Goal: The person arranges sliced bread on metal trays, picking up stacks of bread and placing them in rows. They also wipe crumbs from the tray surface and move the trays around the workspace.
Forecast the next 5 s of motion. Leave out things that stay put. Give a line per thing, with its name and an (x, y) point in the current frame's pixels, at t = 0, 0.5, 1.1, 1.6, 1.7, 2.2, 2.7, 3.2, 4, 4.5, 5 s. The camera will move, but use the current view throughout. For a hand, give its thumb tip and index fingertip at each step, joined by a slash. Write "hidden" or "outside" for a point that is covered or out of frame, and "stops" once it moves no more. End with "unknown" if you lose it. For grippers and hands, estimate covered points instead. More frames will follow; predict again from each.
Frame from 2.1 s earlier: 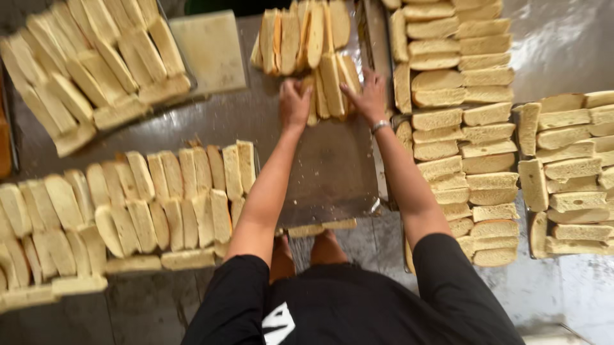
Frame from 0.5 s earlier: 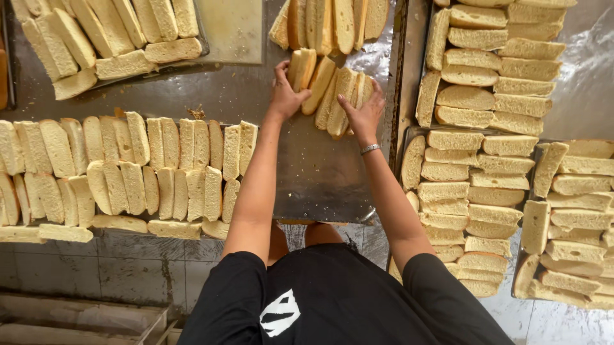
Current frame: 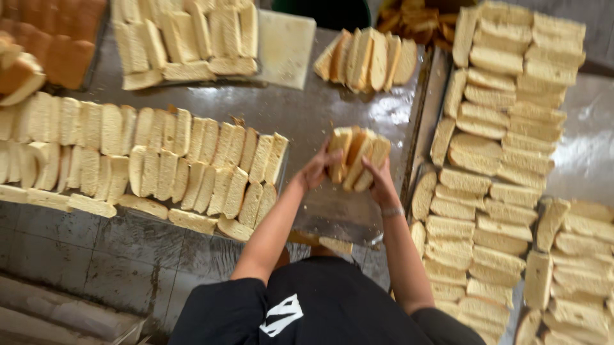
stack of sliced bread: (358, 158) (333, 213) (264, 285) (276, 327) (283, 328) outside outside outside outside outside outside
left hand: (342, 152)/(338, 135) (322, 222)/(310, 188) (252, 310)/(251, 259) outside/(270, 292) outside/(277, 295) outside/(315, 311) outside/(342, 333) outside/(340, 333) outside/(337, 328) outside/(339, 334) outside/(316, 312)
right hand: (365, 160)/(373, 147) (337, 219)/(348, 197) (263, 295)/(281, 266) (272, 341)/(297, 312) (278, 344)/(304, 314) outside/(345, 334) outside outside outside outside outside/(344, 334)

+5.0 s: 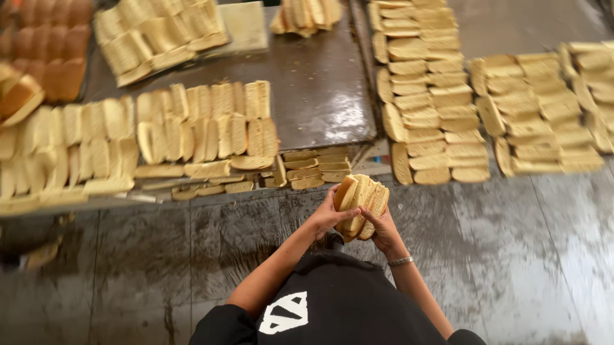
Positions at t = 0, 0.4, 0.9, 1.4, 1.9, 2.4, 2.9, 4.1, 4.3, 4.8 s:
stack of sliced bread: (361, 205) (287, 211) (169, 276) (109, 341) outside outside outside outside outside outside
left hand: (358, 212)/(341, 186) (286, 220)/(264, 207) (166, 291)/(152, 288) outside outside outside outside outside outside outside
right hand: (364, 209)/(370, 195) (291, 212)/(288, 198) (173, 277)/(167, 262) (109, 340)/(107, 325) outside outside outside outside outside outside

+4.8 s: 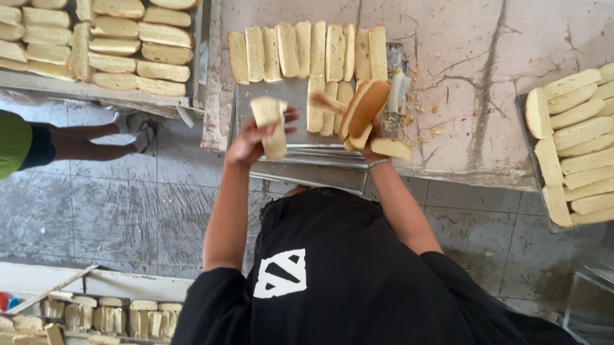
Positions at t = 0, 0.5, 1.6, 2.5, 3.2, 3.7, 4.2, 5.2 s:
stack of sliced bread: (364, 113) (424, 113) (416, 188) (405, 188) (426, 179) (365, 142) (335, 129) (350, 139)
bread slice: (270, 127) (279, 103) (277, 101) (284, 103) stops
crusty bread slice: (390, 148) (403, 163) (403, 163) (403, 163) (372, 101) (268, 106) stops
left hand: (272, 129)/(283, 105) (284, 107)/(269, 94) (290, 107)/(284, 97) (308, 114)/(303, 101) (355, 110)/(351, 106) (266, 119)/(260, 117) (337, 146)/(310, 120) (325, 134)/(322, 124)
right hand: (377, 119)/(359, 105) (433, 124)/(416, 105) (427, 190)/(414, 176) (416, 190)/(404, 177) (438, 182)/(422, 166) (374, 142)/(360, 135) (332, 132)/(338, 118) (358, 142)/(343, 128)

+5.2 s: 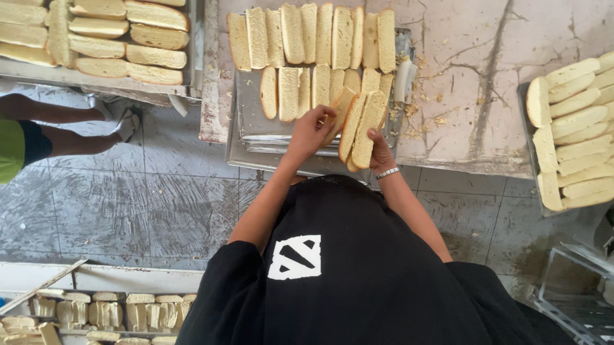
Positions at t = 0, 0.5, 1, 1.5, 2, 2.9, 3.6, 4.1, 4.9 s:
stack of sliced bread: (361, 127) (365, 129) (357, 134) (379, 140) (384, 162) (395, 148) (409, 175) (407, 197) (398, 164)
bread slice: (338, 115) (347, 121) (255, 87) (252, 91) stops
crusty bread slice: hidden hidden (344, 121) (368, 127) (360, 150) (356, 133) (356, 135) (356, 135) (363, 134)
left hand: (335, 123)/(331, 112) (350, 135)/(342, 123) (255, 95)/(245, 91) (250, 94)/(238, 90) (359, 153)/(359, 136) (348, 133)/(353, 140) (370, 30)/(369, 9) (363, 38)/(368, 5) (362, 145)/(368, 126)
right hand: (369, 131)/(351, 116) (369, 136)/(353, 116) (361, 138)/(340, 119) (385, 143)/(367, 122) (386, 162)/(376, 146) (396, 149)/(385, 136) (413, 177)/(404, 164) (409, 199)/(405, 188) (400, 166)/(390, 156)

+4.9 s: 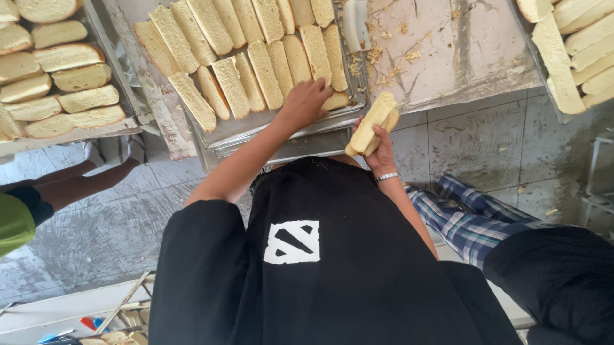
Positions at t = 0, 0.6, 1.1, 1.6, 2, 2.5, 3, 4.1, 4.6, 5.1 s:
stack of sliced bread: (373, 124) (364, 112) (368, 139) (369, 140) (369, 123) (371, 117) (340, 122) (348, 113) (331, 105) (345, 104)
crusty bread slice: (328, 103) (326, 104) (341, 112) (332, 109) (329, 121) (330, 102) (320, 106) stops
bread slice: hidden hidden hidden hidden hidden hidden (335, 119) (278, 119) (285, 118) (285, 118)
bread slice: hidden hidden hidden hidden hidden hidden hidden hidden (317, 107) (212, 142)
left hand: (327, 117)/(327, 95) (316, 115)/(317, 109) (327, 120)/(336, 115) (334, 122)/(325, 112) (323, 113)/(328, 108) (318, 117)/(321, 108) (335, 121)/(321, 95) (292, 134)/(291, 128) (303, 135)/(295, 120) (188, 144)/(184, 141)
right hand: (374, 127)/(364, 117) (364, 115)/(357, 102) (372, 142)/(357, 122) (370, 145)/(358, 114) (370, 126)/(358, 105) (375, 120)/(365, 111) (335, 128)/(338, 105) (347, 108)/(338, 105) (328, 104)/(323, 92) (340, 108)/(337, 99)

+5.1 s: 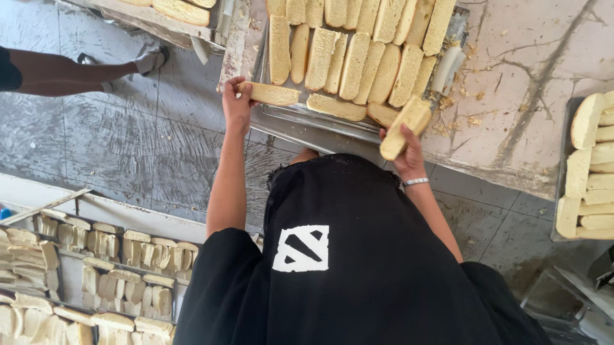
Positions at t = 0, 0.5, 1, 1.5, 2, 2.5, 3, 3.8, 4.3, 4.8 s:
stack of sliced bread: (406, 127) (438, 147) (443, 103) (431, 99) (424, 91) (424, 97) (381, 97) (81, 152) outside outside
metal baking tray: (355, 58) (349, 54) (348, 58) (359, 52) (365, 46) (358, 58) (307, 90) (71, 215) outside outside
bread slice: (269, 94) (278, 96) (286, 101) stops
left hand: (248, 82)/(244, 78) (260, 82)/(254, 83) (249, 41)/(256, 49) (268, 35)/(268, 41) (272, 22)/(271, 32) (272, 60)/(274, 54) (220, 129)/(223, 121) (83, 265)/(85, 259) outside outside
right hand: (402, 128)/(399, 119) (437, 141)/(436, 134) (446, 103)/(443, 87) (429, 94)/(424, 84) (416, 83)/(411, 69) (416, 79)/(400, 72) (372, 98)/(354, 97) (72, 154)/(85, 155) outside outside

